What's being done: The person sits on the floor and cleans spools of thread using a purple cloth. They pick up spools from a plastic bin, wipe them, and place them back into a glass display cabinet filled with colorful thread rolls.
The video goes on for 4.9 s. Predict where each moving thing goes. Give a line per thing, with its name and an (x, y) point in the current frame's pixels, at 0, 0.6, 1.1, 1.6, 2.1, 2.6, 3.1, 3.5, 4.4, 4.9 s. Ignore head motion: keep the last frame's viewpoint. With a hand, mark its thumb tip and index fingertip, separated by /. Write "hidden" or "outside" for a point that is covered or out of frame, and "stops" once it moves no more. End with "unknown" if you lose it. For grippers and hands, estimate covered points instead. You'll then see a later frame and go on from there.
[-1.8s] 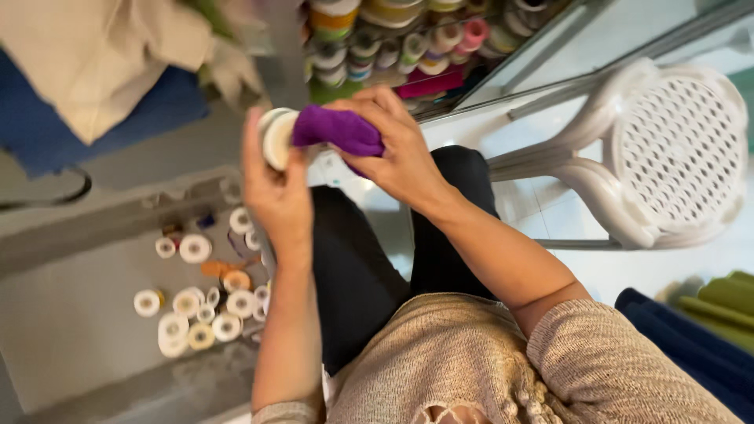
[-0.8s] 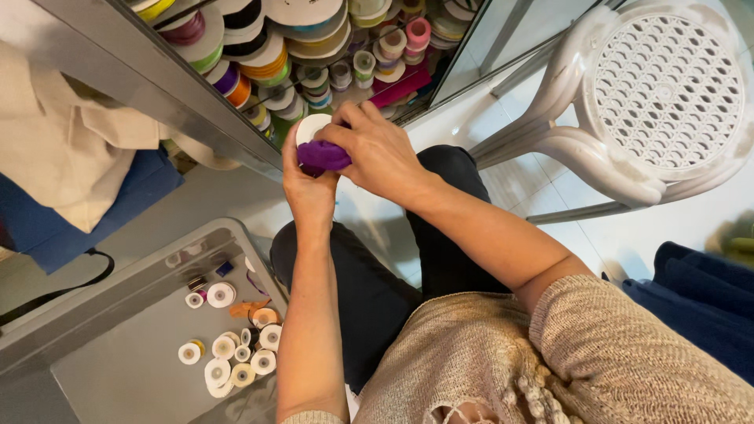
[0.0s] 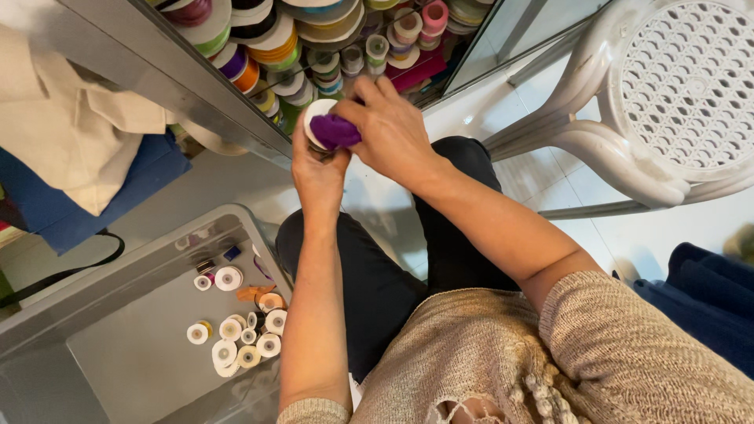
purple cloth: (335, 130) (347, 95) (334, 130) (347, 97) (328, 131) (354, 106) (324, 118) (342, 132) (333, 118) (356, 111)
left hand: (348, 146)/(310, 108) (356, 144)/(318, 107) (346, 147)/(307, 108) (353, 144)/(315, 108) (348, 149)/(318, 114) (354, 146)/(318, 108) (352, 147)/(324, 119) (350, 150)/(315, 107) stops
right hand: (343, 127)/(338, 116) (357, 101)/(359, 84) (343, 134)/(336, 118) (357, 101)/(357, 84) (343, 125)/(334, 119) (359, 106)/(362, 91) (348, 108)/(335, 100) (353, 130)/(344, 117) (353, 110)/(343, 102) (363, 111)/(364, 94)

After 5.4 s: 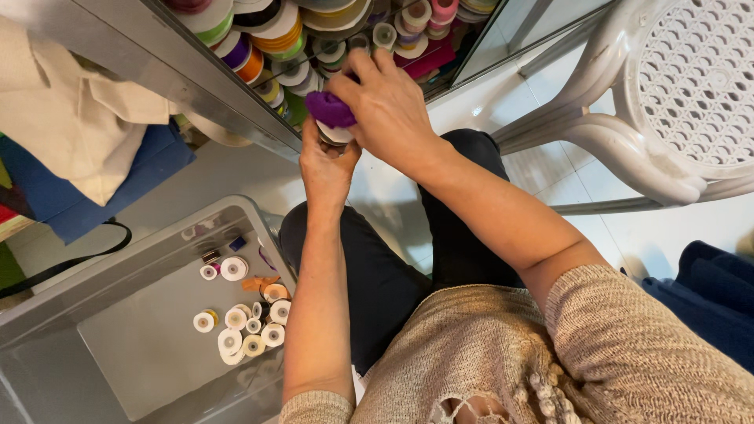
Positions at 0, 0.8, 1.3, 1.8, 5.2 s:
purple cloth: (330, 108) (361, 87) (343, 123) (366, 96) outside
stack of white ribbon spools with gray core: (336, 125) (342, 115) (331, 114) (354, 121) hidden
left hand: (359, 138)/(332, 110) (361, 136)/(325, 95) (354, 138)/(316, 97) (377, 138)/(336, 99) unknown
right hand: (358, 101)/(340, 91) (369, 92)/(371, 73) (362, 128)/(350, 105) (382, 115)/(376, 85) outside

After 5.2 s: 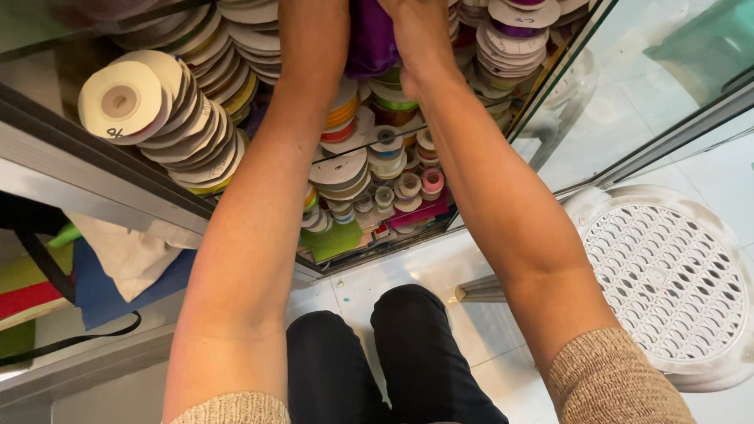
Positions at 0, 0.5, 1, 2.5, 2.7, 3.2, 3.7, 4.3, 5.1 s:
purple cloth: (371, 38) (366, 46) (360, 162) (174, 397) (175, 397) (175, 399) (167, 400) (168, 391) (184, 384)
stack of white ribbon spools with yellowish center: outside outside outside outside outside outside outside outside (195, 410)
right hand: outside (364, 12)/(384, 7) (331, 151)/(335, 124) (164, 404)/(170, 390) (164, 403)/(168, 388) (168, 405)/(178, 393) (160, 409)/(167, 396) (161, 404)/(171, 383) (164, 384)/(178, 362)

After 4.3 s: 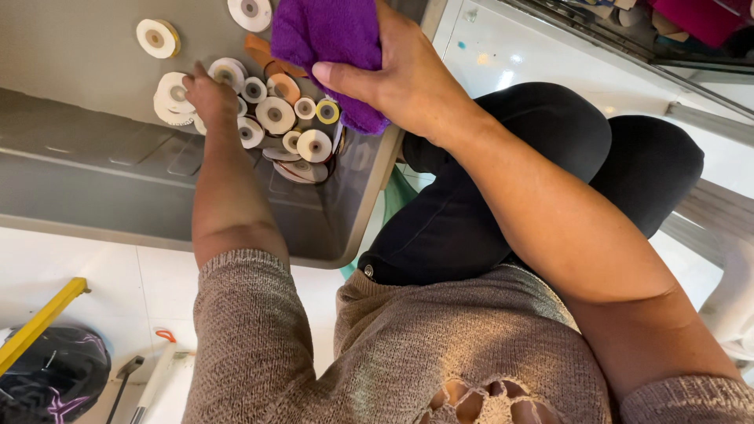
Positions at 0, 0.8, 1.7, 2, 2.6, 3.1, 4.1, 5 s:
purple cloth: (330, 49) (393, 70) outside outside outside outside outside outside
stack of white ribbon spools with yellowish center: (226, 75) (240, 77) outside outside outside outside outside outside
left hand: (214, 86)/(196, 62) (232, 61)/(216, 61) (743, 65)/outside outside outside outside outside outside
right hand: (317, 70)/(332, 32) (375, 48)/(386, 5) outside outside outside outside outside outside

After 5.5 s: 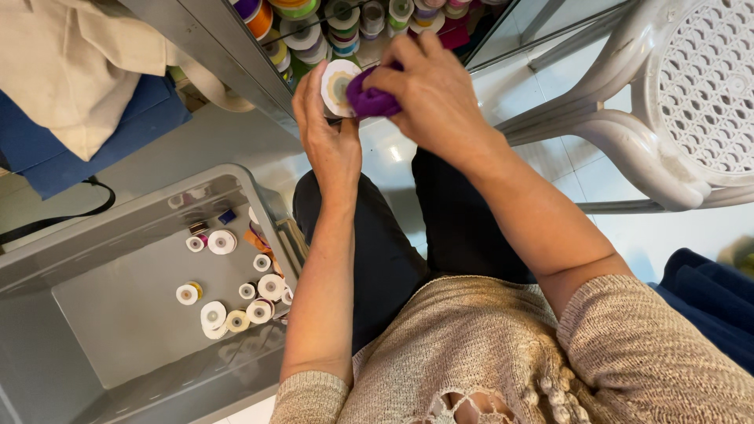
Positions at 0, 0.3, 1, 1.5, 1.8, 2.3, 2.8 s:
purple cloth: (373, 93) (369, 69) (400, 38) (382, 75) (416, 51) outside (422, 52)
stack of white ribbon spools with yellowish center: (342, 88) (348, 88) (351, 76) (356, 40) (350, 43) (382, 32) (390, 7)
left hand: (348, 117)/(323, 64) (363, 110)/(327, 63) (360, 97)/(321, 46) (362, 67)/(327, 10) (346, 75)/(319, 2) (376, 69)/outside (387, 42)/outside
right hand: (375, 100)/(370, 82) (375, 69)/(367, 52) (400, 42)/(397, 24) (389, 82)/(379, 76) (406, 65)/(411, 48) (439, 12)/outside (427, 58)/(413, 48)

